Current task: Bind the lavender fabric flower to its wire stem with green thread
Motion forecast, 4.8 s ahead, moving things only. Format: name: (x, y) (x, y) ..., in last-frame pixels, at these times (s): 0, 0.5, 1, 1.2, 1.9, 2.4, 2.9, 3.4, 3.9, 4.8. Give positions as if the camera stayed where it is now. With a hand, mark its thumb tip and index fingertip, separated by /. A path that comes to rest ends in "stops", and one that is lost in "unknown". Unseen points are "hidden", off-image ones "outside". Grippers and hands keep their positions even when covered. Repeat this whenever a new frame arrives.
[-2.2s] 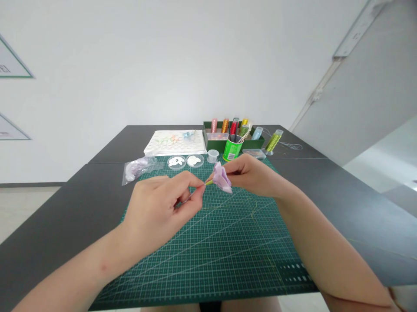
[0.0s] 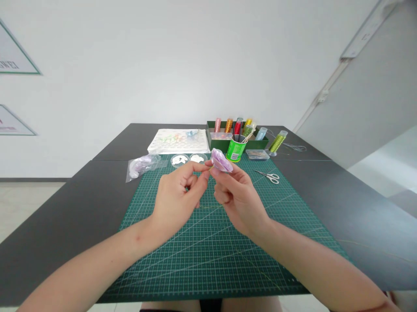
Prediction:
lavender fabric flower on wire stem: (220, 161) (222, 157) (218, 166) (219, 179) (219, 198) (240, 231) (222, 203) (216, 192) (236, 221) (225, 207)
thin green thread: hidden hidden hidden hidden (224, 211) (224, 208) (214, 211) (217, 221) (227, 209) (226, 230)
left hand: (206, 173)/(212, 176) (215, 172)/(218, 176) (218, 183)/(218, 183) (216, 191)/(217, 195) (207, 202)/(210, 209) (222, 233)/(224, 239) (207, 210)/(211, 215) (203, 198)/(204, 204) (221, 223)/(221, 229) (212, 211)/(211, 220)
right hand: (210, 168)/(206, 168) (219, 161)/(214, 165) (212, 175)/(210, 177) (214, 187)/(209, 187) (231, 216)/(227, 216) (227, 194)/(218, 194) (217, 214)/(215, 219) (229, 240)/(219, 242) (232, 203)/(226, 202) (239, 242)/(229, 242)

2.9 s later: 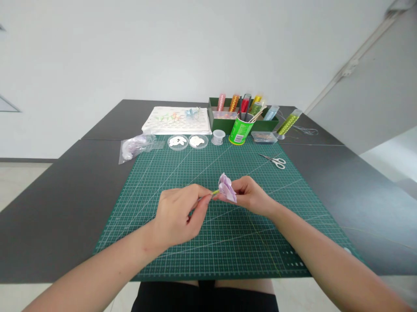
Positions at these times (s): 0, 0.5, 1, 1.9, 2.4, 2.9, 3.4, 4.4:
lavender fabric flower on wire stem: (225, 188) (217, 176) (239, 208) (226, 192) (225, 187) (244, 217) (227, 186) (219, 178)
thin green thread: (214, 197) (218, 208) (230, 195) (228, 219) (223, 218) (228, 200) (216, 199) (230, 179)
left hand: (207, 196)/(212, 202) (202, 183)/(203, 188) (222, 209)/(221, 216) (212, 197)/(211, 206) (210, 191)/(208, 201) (223, 217)/(223, 223) (210, 194)/(212, 200) (207, 184)/(213, 188)
right hand: (218, 200)/(215, 205) (231, 229)/(220, 231) (237, 188)/(230, 187) (244, 233)/(232, 232) (240, 241)/(228, 240) (232, 189)/(226, 188) (221, 205)/(216, 209) (232, 167)/(233, 166)

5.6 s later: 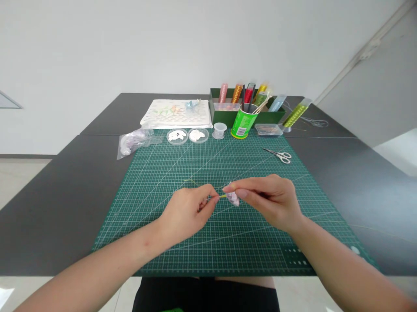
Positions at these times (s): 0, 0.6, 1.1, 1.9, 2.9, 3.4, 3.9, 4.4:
lavender fabric flower on wire stem: (232, 196) (240, 206) (217, 172) (239, 210) (222, 180) (207, 162) (213, 170) (242, 217)
thin green thread: (222, 192) (220, 193) (212, 199) (226, 196) (207, 201) (208, 193) (223, 198) (228, 190)
left hand: (215, 198)/(214, 205) (218, 208)/(218, 215) (199, 180)/(200, 188) (220, 209)/(219, 216) (205, 185)/(206, 194) (195, 170)/(196, 179) (201, 176)/(200, 185) (224, 217)/(221, 224)
right hand: (234, 192)/(222, 193) (222, 184)/(214, 185) (223, 215)/(215, 216) (235, 194)/(223, 191) (213, 214)/(203, 215) (219, 217)/(214, 219) (243, 217)/(232, 220) (262, 165)/(228, 169)

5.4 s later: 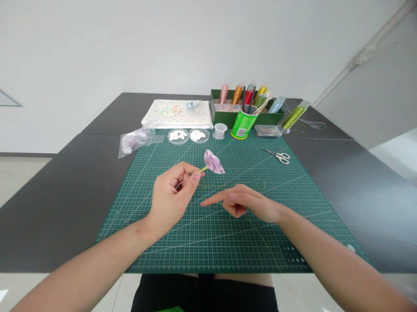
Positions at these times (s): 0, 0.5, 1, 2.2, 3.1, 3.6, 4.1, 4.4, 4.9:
lavender fabric flower on wire stem: (212, 163) (207, 158) (217, 168) (231, 175) (213, 164) (236, 204) (236, 193) (222, 172) (215, 168)
thin green thread: (202, 192) (223, 173) hidden hidden (210, 187) (223, 186) (217, 184) (213, 185) (212, 198)
left hand: (199, 172)/(200, 183) (201, 169)/(200, 178) (206, 176)/(207, 186) (218, 193)/(224, 194) (203, 174)/(203, 184) (218, 202)/(215, 211) (218, 194)/(216, 205) (206, 178)/(207, 187) (201, 174)/(202, 182)
right hand: (224, 195)/(201, 205) (237, 157)/(234, 167) (221, 183)/(211, 166) (225, 180)/(218, 184) (221, 201)/(214, 201) (229, 178)/(224, 175) (220, 181)/(214, 182) (215, 190)/(215, 194) (225, 219)/(215, 217)

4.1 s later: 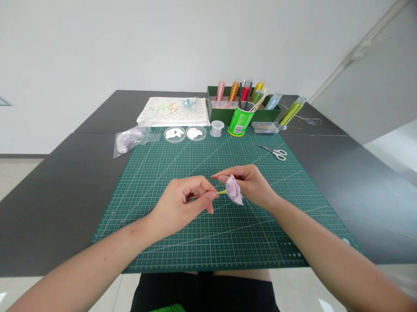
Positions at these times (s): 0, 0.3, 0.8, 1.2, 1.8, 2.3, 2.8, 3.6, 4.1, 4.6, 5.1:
lavender fabric flower on wire stem: (233, 191) (219, 170) (211, 166) (230, 196) (224, 177) (209, 161) (240, 215) (220, 173) (211, 163) (215, 167) (211, 163)
thin green thread: (214, 182) (210, 183) (208, 196) (222, 186) (211, 187) (211, 199) (227, 192) (212, 200) (197, 190) (223, 176) (224, 180)
left hand: (215, 193)/(213, 203) (202, 176)/(203, 186) (197, 172)/(199, 181) (213, 198)/(212, 206) (206, 181)/(207, 190) (194, 170)/(197, 178) (220, 212)/(220, 218) (202, 183)/(202, 191) (203, 170)/(202, 180) (206, 175)/(202, 184) (203, 172)/(197, 180)
right hand: (217, 179)/(211, 180) (212, 189)/(212, 192) (222, 217)/(212, 216) (231, 179)/(224, 177) (214, 194)/(214, 195) (229, 235)/(220, 234) (233, 178)/(231, 176) (217, 213)/(214, 215) (209, 208)/(193, 203) (227, 164)/(232, 164) (234, 155)/(244, 179)

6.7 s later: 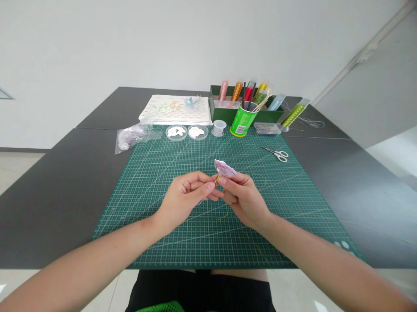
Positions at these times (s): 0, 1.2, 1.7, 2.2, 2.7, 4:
lavender fabric flower on wire stem: (223, 170) (237, 207) (231, 185) (213, 161) (226, 186) (217, 165)
thin green thread: hidden (223, 185) (214, 183) (209, 192) (222, 202) (210, 191)
left hand: (218, 184)/(217, 189) (216, 207)/(215, 215) (212, 191)/(208, 201) (197, 171)/(195, 180) (207, 191)/(207, 197) (199, 174)/(200, 181)
right hand: (217, 178)/(214, 183) (229, 174)/(222, 173) (215, 180)/(212, 183) (222, 211)/(214, 215) (238, 214)/(225, 214) (217, 208)/(211, 208)

